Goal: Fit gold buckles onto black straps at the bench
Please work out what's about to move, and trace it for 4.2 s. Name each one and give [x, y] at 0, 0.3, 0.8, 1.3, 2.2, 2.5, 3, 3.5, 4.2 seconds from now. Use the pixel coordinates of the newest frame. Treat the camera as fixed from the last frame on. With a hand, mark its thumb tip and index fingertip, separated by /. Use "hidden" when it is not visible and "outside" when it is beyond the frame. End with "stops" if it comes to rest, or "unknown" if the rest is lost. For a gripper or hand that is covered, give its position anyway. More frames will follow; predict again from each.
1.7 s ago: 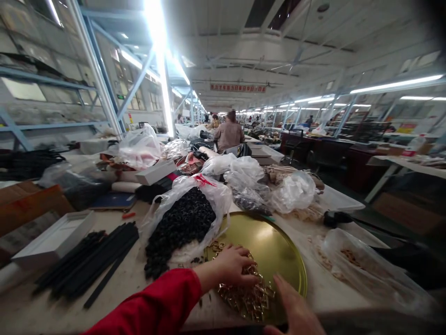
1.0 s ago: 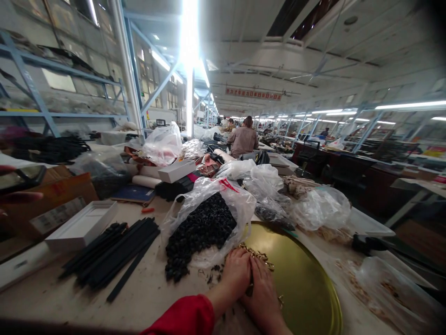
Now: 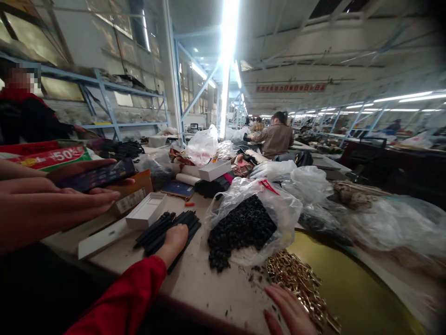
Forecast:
black strap: [184, 244] [210, 282] [249, 322] [219, 283] [222, 287] outside outside [243, 328] outside
small black keeper loop: hidden hidden hidden [249, 241] [261, 317] [264, 314] [268, 309] [270, 311] [272, 329]
left hand: [189, 231]/[185, 228] [209, 264]/[208, 270] [248, 317]/[244, 320] [221, 272]/[220, 265] [215, 283]/[212, 277] outside outside/[260, 333] [248, 326]/[257, 334] outside
right hand: [264, 318]/[258, 297] [252, 294]/[242, 289] [250, 278]/[254, 294] [248, 246]/[244, 242] [265, 308]/[264, 309] [270, 322]/[275, 334] [270, 305]/[267, 301] [272, 308]/[271, 304] outside/[273, 328]

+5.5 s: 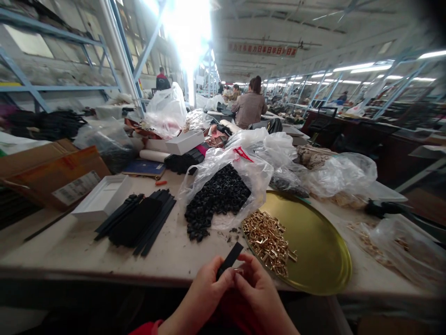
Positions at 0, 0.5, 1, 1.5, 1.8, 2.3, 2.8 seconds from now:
black strap: [224, 267] [229, 294] [230, 288] [224, 291] [223, 299] [229, 301] [230, 297]
gold buckle: [238, 271] [241, 278] [238, 275] [229, 285] [223, 295] stops
left hand: [234, 268]/[233, 274] [227, 300]/[224, 319] [229, 288]/[228, 307] [227, 299]/[231, 301] [231, 304]/[228, 311] [233, 308]/[225, 315] [231, 304]/[228, 316]
right hand: [234, 274]/[234, 262] [244, 277]/[237, 269] [241, 274]/[235, 264] [233, 285]/[229, 280] [230, 298]/[228, 296] [237, 302]/[233, 310] [233, 293]/[230, 300]

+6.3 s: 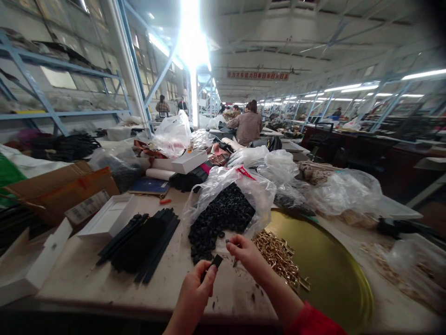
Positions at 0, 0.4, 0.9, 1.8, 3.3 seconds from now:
black strap: [213, 266] [228, 306] [234, 314] outside [213, 289]
small black keeper loop: [228, 242] [243, 293] [241, 310] hidden hidden
left hand: [218, 266]/[217, 276] [234, 304]/[234, 320] [234, 317]/[237, 302] outside [170, 250]/[168, 249]
right hand: [227, 245]/[229, 249] [245, 300]/[244, 292] [249, 311]/[242, 312] [250, 329]/[249, 328] [227, 281]/[229, 269]

